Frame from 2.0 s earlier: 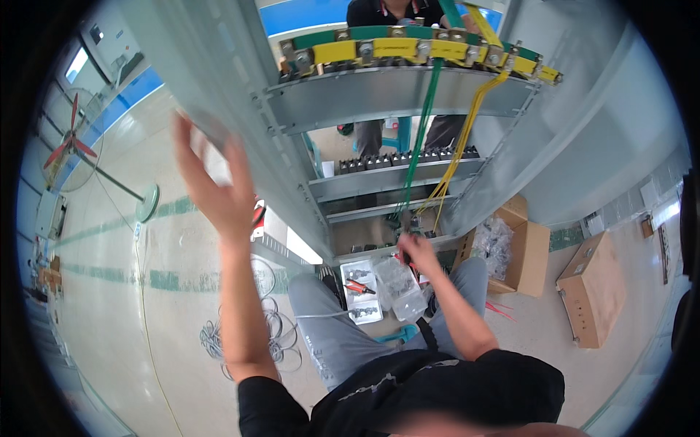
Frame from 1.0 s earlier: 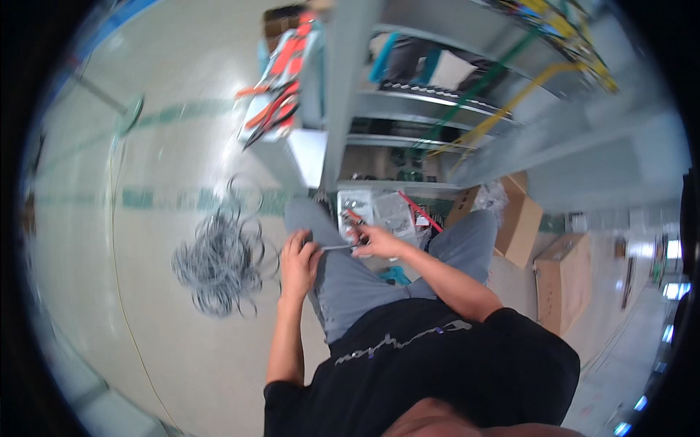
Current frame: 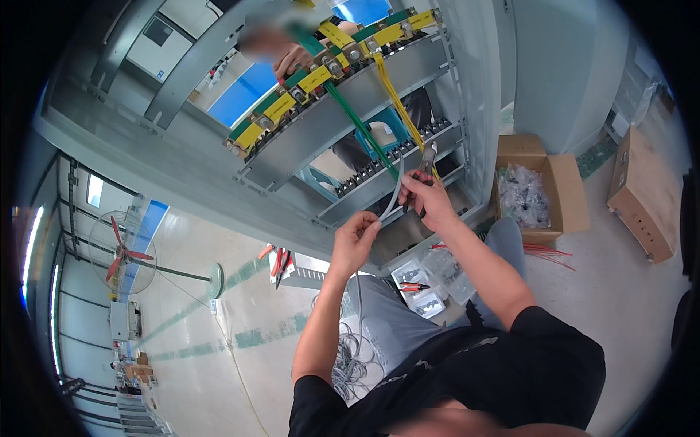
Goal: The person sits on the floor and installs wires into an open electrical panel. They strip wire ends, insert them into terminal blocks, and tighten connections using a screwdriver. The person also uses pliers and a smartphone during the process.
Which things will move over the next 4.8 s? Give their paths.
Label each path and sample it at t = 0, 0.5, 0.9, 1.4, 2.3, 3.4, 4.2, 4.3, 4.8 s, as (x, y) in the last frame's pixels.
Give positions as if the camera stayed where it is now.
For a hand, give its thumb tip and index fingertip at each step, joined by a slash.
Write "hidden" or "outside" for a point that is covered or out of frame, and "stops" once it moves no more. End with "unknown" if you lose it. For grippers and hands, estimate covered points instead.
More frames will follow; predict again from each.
black-handled cutting pliers: (427, 169) (423, 118) (423, 101) (430, 100) (393, 303) (397, 314) (356, 354) (351, 358) (270, 267)
gray plastic edge strip: (395, 194) (372, 156) (369, 134) (372, 134) (385, 276) (393, 288) (345, 308) (329, 315) (346, 338)
left hand: (379, 226)/(377, 224) (336, 184)/(335, 186) (332, 157)/(330, 158) (331, 158)/(330, 159) (374, 301)/(370, 298) (385, 315)/(381, 314) (336, 334)/(343, 332) (320, 335)/(325, 334) (343, 345)/(345, 344)
right hand: (406, 175)/(399, 176) (403, 117)/(405, 122) (406, 100)/(411, 108) (411, 97)/(415, 104) (403, 313)/(388, 295) (409, 328)/(396, 309) (370, 357)/(365, 351) (362, 362)/(361, 355) (279, 276)/(273, 264)

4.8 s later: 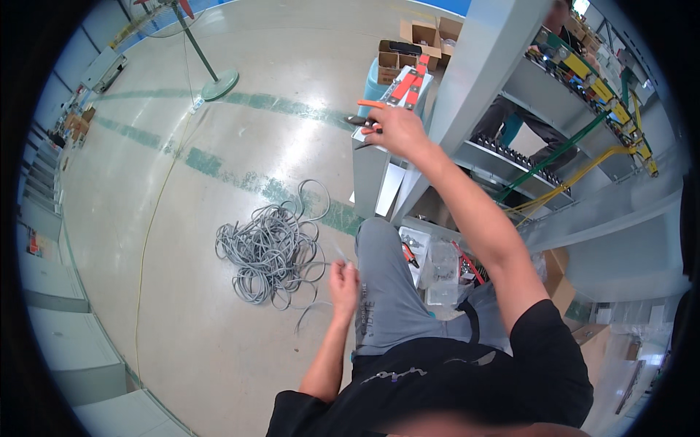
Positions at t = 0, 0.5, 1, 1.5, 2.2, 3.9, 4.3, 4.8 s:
black-handled cutting pliers: (365, 122) (367, 114) (368, 121) (402, 117) stops
gray plastic edge strip: (340, 253) (357, 247) (350, 246) (416, 253) (513, 276) (545, 267) (542, 263) (533, 245)
left hand: (350, 264)/(350, 264) (366, 269)/(365, 271) (356, 267)/(355, 266) (406, 283)/(405, 280) (504, 285)/(498, 278) (534, 271)/(537, 263) (536, 267)/(536, 259) (530, 246)/(529, 241)
right hand: (368, 140)/(373, 124) (377, 123)/(372, 113) (380, 121)/(373, 116) (431, 234)/(428, 242) (526, 272)/(523, 267) (550, 277)/(553, 263) (549, 272)/(547, 263) (540, 248)/(535, 242)

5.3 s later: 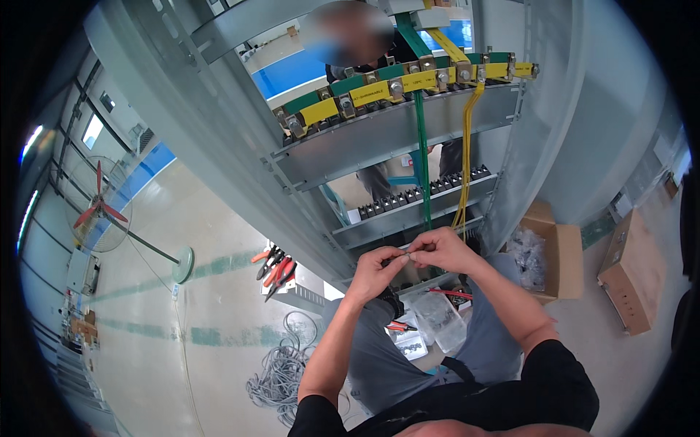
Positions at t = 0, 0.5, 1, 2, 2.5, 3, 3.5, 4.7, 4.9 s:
gray plastic edge strip: (408, 253) (410, 251) (414, 251) (413, 247) (407, 239) (402, 221) (427, 159) (429, 148) (430, 148)
left hand: (406, 260)/(406, 257) (407, 255)/(408, 254) (410, 255)/(410, 252) (407, 251)/(409, 248) (402, 241)/(408, 243) (390, 216)/(398, 219) (413, 166)/(414, 168) (404, 167)/(401, 163) (408, 165)/(405, 157)
right hand: (414, 257)/(410, 255) (413, 251)/(411, 252) (419, 252)/(418, 252) (420, 245)/(415, 244) (413, 239)/(412, 237) (417, 216)/(413, 213) (449, 155)/(446, 159) (458, 138)/(450, 140) (460, 138)/(451, 140)

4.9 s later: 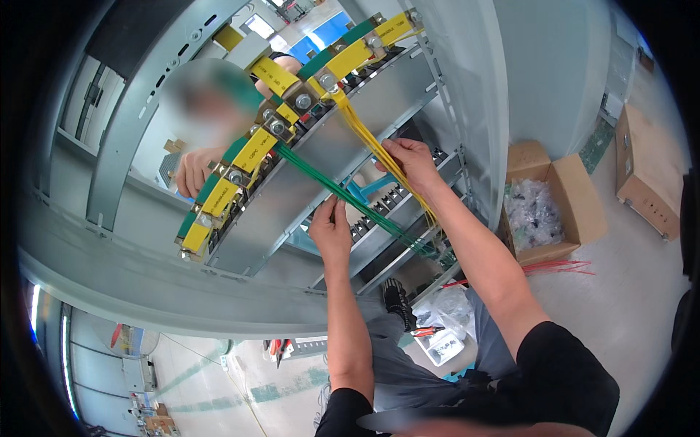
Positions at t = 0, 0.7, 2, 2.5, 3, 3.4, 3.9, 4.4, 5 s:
gray plastic edge strip: (358, 169) (357, 171) (357, 172) (359, 173) (353, 176) (353, 177) (348, 181) stops
left hand: (340, 201)/(335, 193) (343, 201)/(336, 193) (339, 200)/(333, 195) (339, 203)/(335, 198) (333, 205)/(328, 201) (331, 207)/(328, 203) (325, 211)/(320, 206) stops
right hand: (386, 141)/(380, 147) (387, 142)/(379, 148) (387, 138)/(381, 146) (388, 139)/(383, 147) (383, 148)/(378, 152) (381, 146)/(378, 154) (387, 172)/(382, 181) (373, 156)/(363, 165) (373, 154)/(362, 159)

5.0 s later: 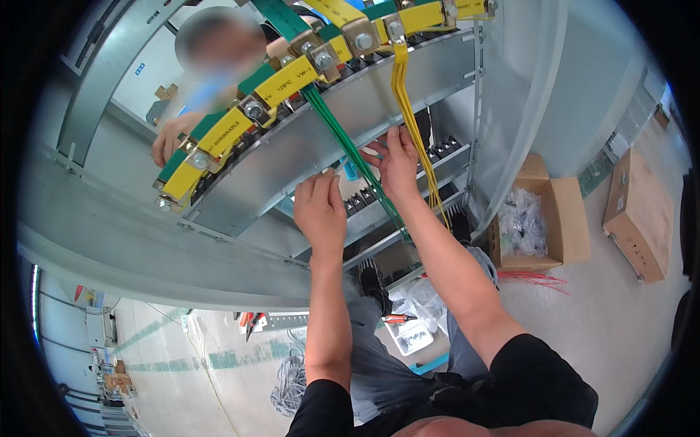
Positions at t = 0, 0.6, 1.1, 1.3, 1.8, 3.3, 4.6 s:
gray plastic edge strip: (359, 153) (358, 152) (358, 151) (356, 152) (357, 155) (355, 159) (350, 165)
left hand: (335, 180)/(332, 173) (338, 181)/(335, 174) (337, 181)/(335, 175) (337, 182)/(333, 174) (336, 183)/(333, 176) (335, 182)/(329, 185) (332, 182)/(325, 185)
right hand: (394, 126)/(380, 129) (403, 124)/(383, 122) (400, 122)/(385, 122) (404, 121)/(386, 118) (406, 118)/(387, 117) (383, 133)/(376, 127) (373, 138)/(365, 138)

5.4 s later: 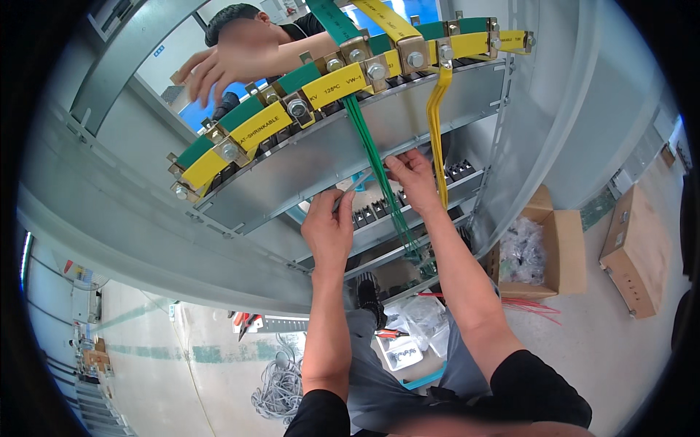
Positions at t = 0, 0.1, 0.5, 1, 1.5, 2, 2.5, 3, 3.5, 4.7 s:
gray plastic edge strip: (367, 176) (366, 171) (365, 174) (365, 174) (361, 176) (362, 176) (362, 178) (359, 176) (352, 182) (342, 185)
left hand: (349, 191)/(341, 194) (347, 190)/(339, 192) (346, 193)/(337, 193) (346, 192)/(337, 193) (345, 188)/(336, 190) (345, 188)/(337, 190) (347, 188)/(338, 191) (345, 191)/(334, 193) (338, 195)/(331, 197) (326, 199)/(326, 202)
right hand: (388, 157)/(385, 150) (387, 158)/(385, 151) (402, 147)/(389, 151) (399, 148)/(391, 154) (384, 157)/(374, 159) (383, 157)/(377, 165) (380, 161)/(374, 167) (398, 166)/(389, 174) (374, 164)/(357, 176) (359, 170)/(348, 175)

